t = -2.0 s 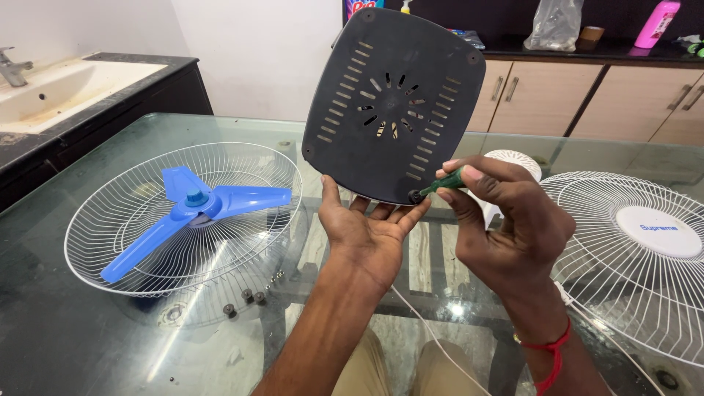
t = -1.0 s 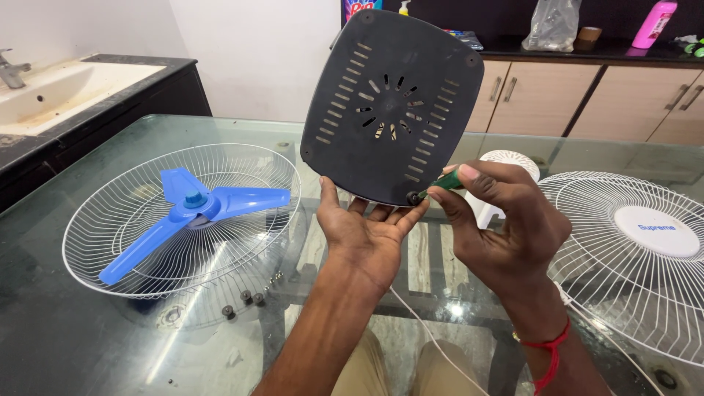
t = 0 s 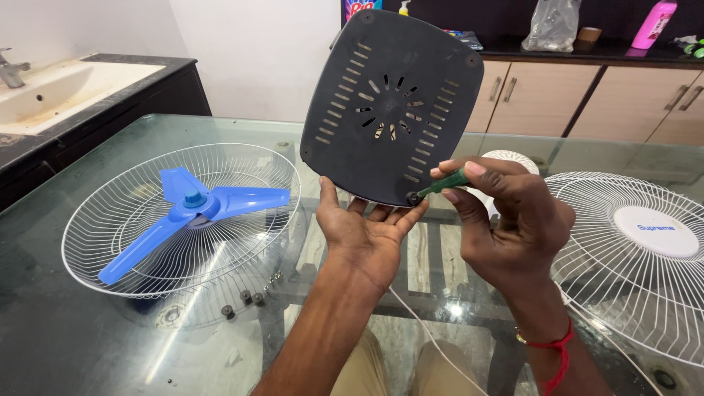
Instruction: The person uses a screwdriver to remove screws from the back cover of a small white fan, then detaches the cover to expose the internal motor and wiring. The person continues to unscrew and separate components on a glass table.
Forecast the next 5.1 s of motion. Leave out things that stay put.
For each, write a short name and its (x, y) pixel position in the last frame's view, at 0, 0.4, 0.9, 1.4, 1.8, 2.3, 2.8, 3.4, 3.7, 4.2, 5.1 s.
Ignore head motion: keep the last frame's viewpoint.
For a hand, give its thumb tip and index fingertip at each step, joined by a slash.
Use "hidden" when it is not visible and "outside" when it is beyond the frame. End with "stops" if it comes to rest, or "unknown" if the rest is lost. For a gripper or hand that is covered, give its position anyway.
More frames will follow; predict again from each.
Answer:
right hand: (448, 186)/(467, 170) (429, 191)/(458, 171) (435, 189)/(449, 174) (445, 185)/(461, 165) (441, 187)/(467, 166) (428, 200)/(457, 177) (422, 203)/(453, 177) (427, 192)/(457, 169) (443, 183)/(461, 157) (443, 183)/(464, 152) (438, 183)/(466, 159)

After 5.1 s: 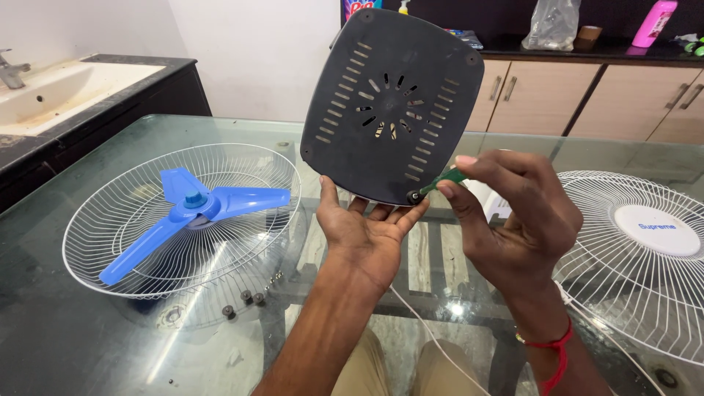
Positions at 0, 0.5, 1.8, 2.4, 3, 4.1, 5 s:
green-handled screwdriver: (448, 177) (447, 179) (448, 177) (453, 180) (467, 191) (445, 214) (520, 183)
small black rubber foot with screw: (415, 197) (415, 197) (415, 197) (415, 197) (415, 197) (418, 195) (459, 181)
right hand: (438, 183)/(467, 158) (431, 187)/(461, 158) (440, 187)/(459, 152) (437, 184)/(462, 142) (425, 199)/(430, 171) (446, 210)/(417, 181) (458, 193)/(466, 177)

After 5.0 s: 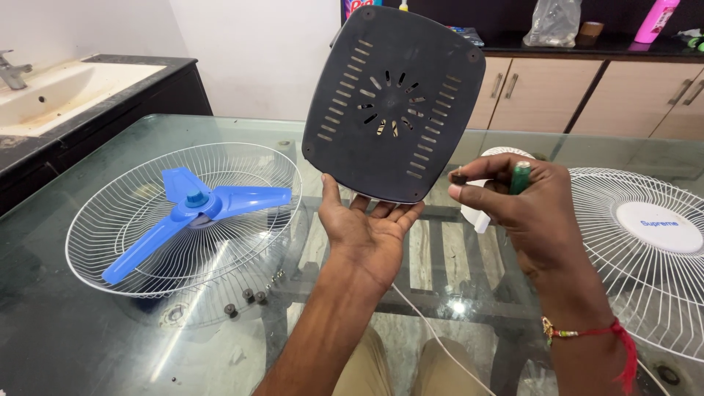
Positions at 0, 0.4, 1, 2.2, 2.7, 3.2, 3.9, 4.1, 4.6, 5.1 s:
green-handled screwdriver: (519, 181) (531, 178) (485, 192) (503, 190) (491, 200) (478, 214) (472, 227) (490, 217) (503, 200) (483, 218)
black vented cover plate: (393, 103) (393, 105) (402, 114) (388, 149) (391, 171) (392, 198) (393, 214) (393, 215) (395, 222) (395, 222)
white fan body with motor: hidden hidden hidden hidden hidden (391, 124) (391, 145) (392, 147) stops
small black rubber foot with screw: (458, 179) (468, 168) (432, 182) (448, 185) (442, 206) (443, 234) (458, 238) (462, 239) (459, 211) (432, 202)
left hand: (324, 177)/(380, 182) (325, 176)/(383, 181) (336, 185)/(398, 183) (342, 183)/(334, 158) (352, 201)/(343, 174) (350, 228)/(343, 198) (350, 243)/(348, 217) (357, 234)/(349, 202) (387, 190)/(368, 163) (425, 196)/(427, 188)
right hand: (457, 191)/(465, 176) (469, 181)/(476, 169) (436, 190)/(437, 180) (449, 193)/(453, 183) (448, 214)/(448, 204) (448, 242)/(447, 233) (454, 261)/(447, 251) (466, 243)/(464, 234) (465, 218)/(466, 204) (438, 205)/(440, 180)

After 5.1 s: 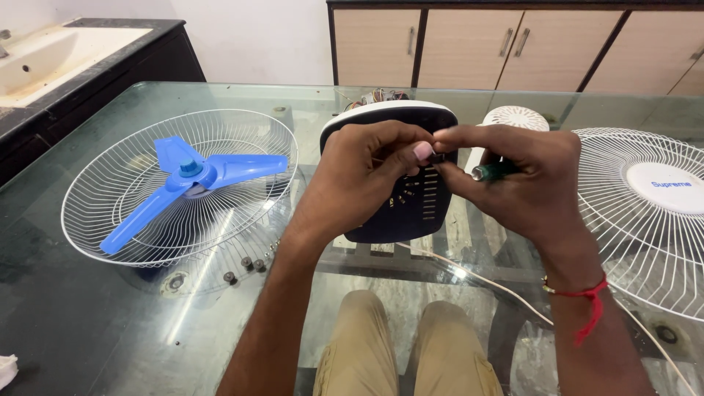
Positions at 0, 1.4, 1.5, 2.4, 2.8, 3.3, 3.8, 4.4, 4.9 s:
green-handled screwdriver: (492, 172) (449, 196) (455, 193) (453, 201) (453, 203) (461, 198) (482, 155) (515, 99) (501, 119)
small black rubber foot with screw: (435, 153) (385, 184) hidden hidden hidden hidden (242, 280) stops
left hand: (426, 150)/(430, 141) (375, 197)/(367, 194) (357, 201)/(351, 201) (233, 283)/(237, 276) (237, 285)/(240, 278) (231, 286)/(229, 288) (305, 204)/(287, 177) (361, 159)/(317, 104) (357, 149)/(353, 110)
right hand: (441, 159)/(444, 130) (403, 201)/(400, 171) (408, 193)/(409, 165) (417, 207)/(413, 184) (416, 211)/(413, 187) (424, 207)/(420, 182) (470, 176)/(446, 143) (494, 101)/(490, 108) (497, 102)/(477, 123)

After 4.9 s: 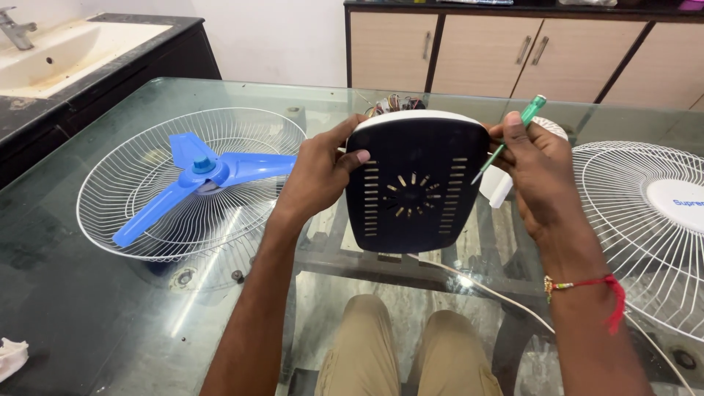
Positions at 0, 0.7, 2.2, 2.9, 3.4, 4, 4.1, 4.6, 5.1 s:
green-handled screwdriver: (515, 132) (542, 102) (507, 86) (503, 80) (495, 79) (491, 78) (489, 78) (444, 82) (421, 82)
black vented cover plate: (414, 189) (422, 199) (420, 201) (421, 201) (422, 201) (415, 202) stops
white fan body with motor: (412, 114) (425, 125) (430, 124) (431, 125) (432, 125) (421, 124) (418, 125) (404, 124) (392, 127)
left hand: (368, 156)/(366, 117) (398, 177)/(392, 112) (422, 183)/(419, 119) (422, 181)/(422, 118) (423, 181)/(424, 119) (415, 184)/(410, 100) (402, 172)/(382, 92) (406, 171)/(356, 73) (405, 169)/(344, 69)
right hand: (511, 115)/(491, 135) (516, 95)/(526, 87) (488, 87)/(554, 42) (487, 85)/(550, 41) (485, 86)/(525, 40) (473, 88)/(531, 39) (468, 85)/(530, 35) (420, 94)/(483, 48) (401, 98)/(456, 48)

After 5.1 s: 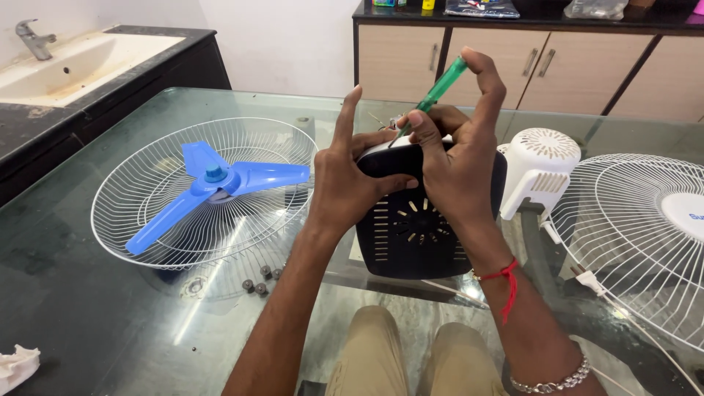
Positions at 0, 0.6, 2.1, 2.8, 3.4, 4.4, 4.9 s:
green-handled screwdriver: (432, 97) (407, 88) (557, 112) (506, 152) (501, 161) (620, 142) (637, 166)
black vented cover plate: (425, 216) (426, 216) (425, 215) (422, 218) (420, 230) (453, 201) (469, 170)
white fan body with motor: (403, 141) (397, 146) (427, 139) (422, 145) stops
left hand: (415, 181)/(356, 84) (415, 185)/(355, 88) (407, 185)/(387, 116) (363, 170)/(362, 154) (361, 181)/(362, 169) (350, 156)/(326, 155) (347, 139)/(314, 147)
right hand: (412, 112)/(467, 64) (398, 100)/(421, 36) (539, 124)/(599, 69) (494, 173)/(498, 149) (494, 185)/(495, 165) (567, 151)/(555, 147) (576, 175)/(572, 160)

